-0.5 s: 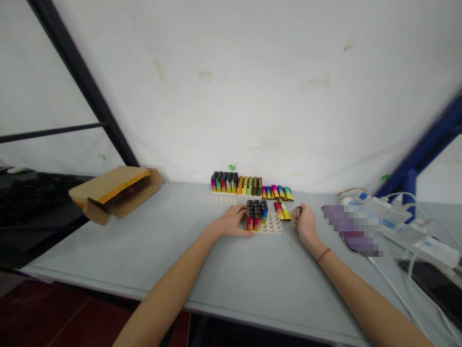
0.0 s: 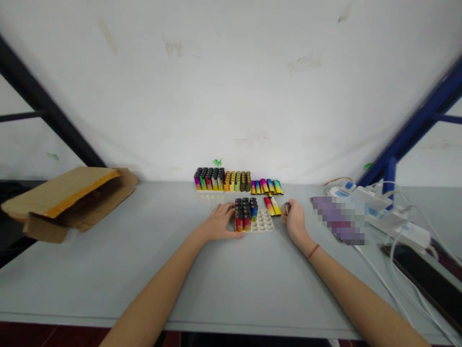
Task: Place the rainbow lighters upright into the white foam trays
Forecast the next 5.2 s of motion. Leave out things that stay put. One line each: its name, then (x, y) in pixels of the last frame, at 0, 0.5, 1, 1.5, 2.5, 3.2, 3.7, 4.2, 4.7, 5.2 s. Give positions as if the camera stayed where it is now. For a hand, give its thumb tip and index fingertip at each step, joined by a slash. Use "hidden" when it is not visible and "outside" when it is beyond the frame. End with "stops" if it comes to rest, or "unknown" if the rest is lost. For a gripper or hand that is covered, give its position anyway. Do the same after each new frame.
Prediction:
silver-yellow rainbow lighter: hidden (281, 208) (261, 221) (255, 220) stops
silver-yellow rainbow lighter: (275, 205) (275, 205) (275, 205) (275, 205) (279, 206) (280, 199) (286, 208) stops

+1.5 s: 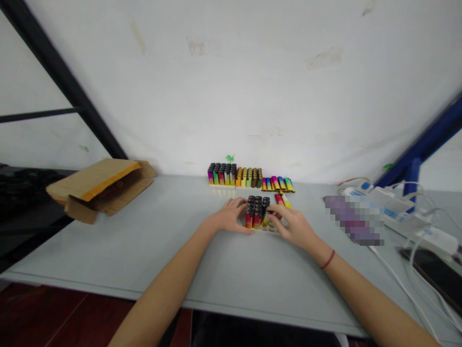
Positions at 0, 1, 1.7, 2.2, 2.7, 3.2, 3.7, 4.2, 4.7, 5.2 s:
silver-yellow rainbow lighter: (286, 201) (289, 204) (291, 196) (297, 205) (299, 206) (299, 205) (298, 205) (284, 210) (266, 216) (266, 218)
right hand: (269, 218)/(264, 214) (295, 207)/(293, 206) (286, 197)/(283, 200) (301, 192)/(294, 208) (299, 197)/(298, 211) (299, 198)/(298, 211) (301, 196)/(298, 209) (284, 203)/(282, 204) (269, 220)/(265, 211) (293, 198)/(287, 194)

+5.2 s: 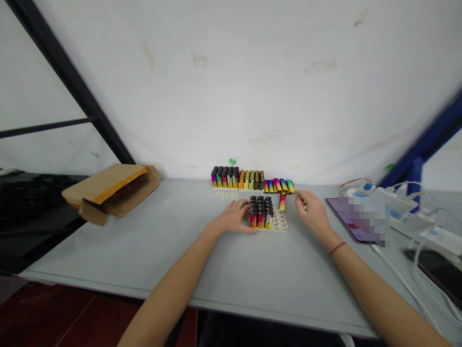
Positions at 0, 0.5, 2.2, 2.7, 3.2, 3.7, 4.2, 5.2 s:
red rainbow lighter: (282, 202) (291, 203) hidden hidden (296, 202) (281, 207) (279, 207) (275, 202)
right hand: (295, 199)/(289, 196) (292, 206)/(293, 205) unknown

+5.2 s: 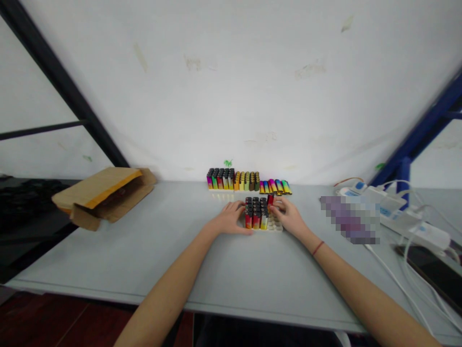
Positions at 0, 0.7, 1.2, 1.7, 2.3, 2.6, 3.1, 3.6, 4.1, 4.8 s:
dark blue rainbow lighter: hidden hidden hidden hidden hidden (296, 203) (298, 197) hidden hidden (308, 205)
green rainbow lighter: (286, 186) hidden hidden (291, 201) (288, 207) (290, 213) stops
blue rainbow lighter: (279, 186) hidden hidden hidden (281, 207) stops
magenta rainbow lighter: hidden hidden (281, 186) (284, 195) stops
right hand: (270, 207)/(271, 203) (276, 190)/(273, 184) (280, 195)/(277, 187) (281, 209)/(279, 204) (282, 204)/(279, 199) (294, 204)/(294, 202) (294, 197)/(291, 195) unknown

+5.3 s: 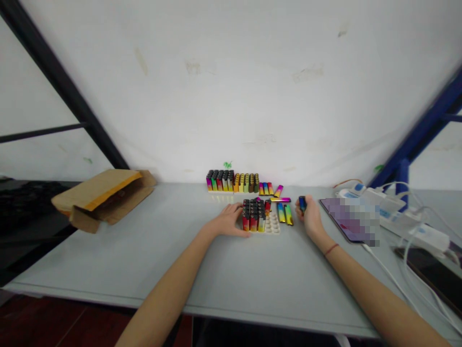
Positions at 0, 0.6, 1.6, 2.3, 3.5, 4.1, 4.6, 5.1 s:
dark blue rainbow lighter: (292, 208) (274, 209) (268, 210) stops
green rainbow lighter: (289, 215) (289, 215) (288, 214) (295, 202) hidden (303, 208) (294, 206) (283, 205)

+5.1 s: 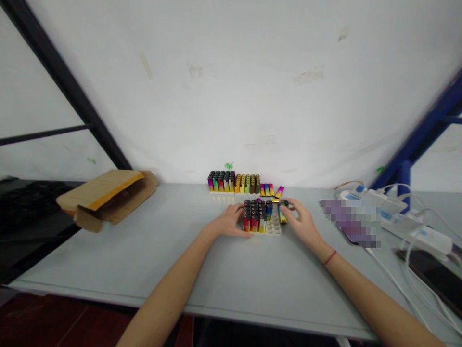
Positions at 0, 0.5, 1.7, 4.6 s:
green rainbow lighter: (284, 206) (271, 215) stops
right hand: (282, 207)/(280, 202) (274, 216)/(272, 207) (291, 217)/(288, 211) unknown

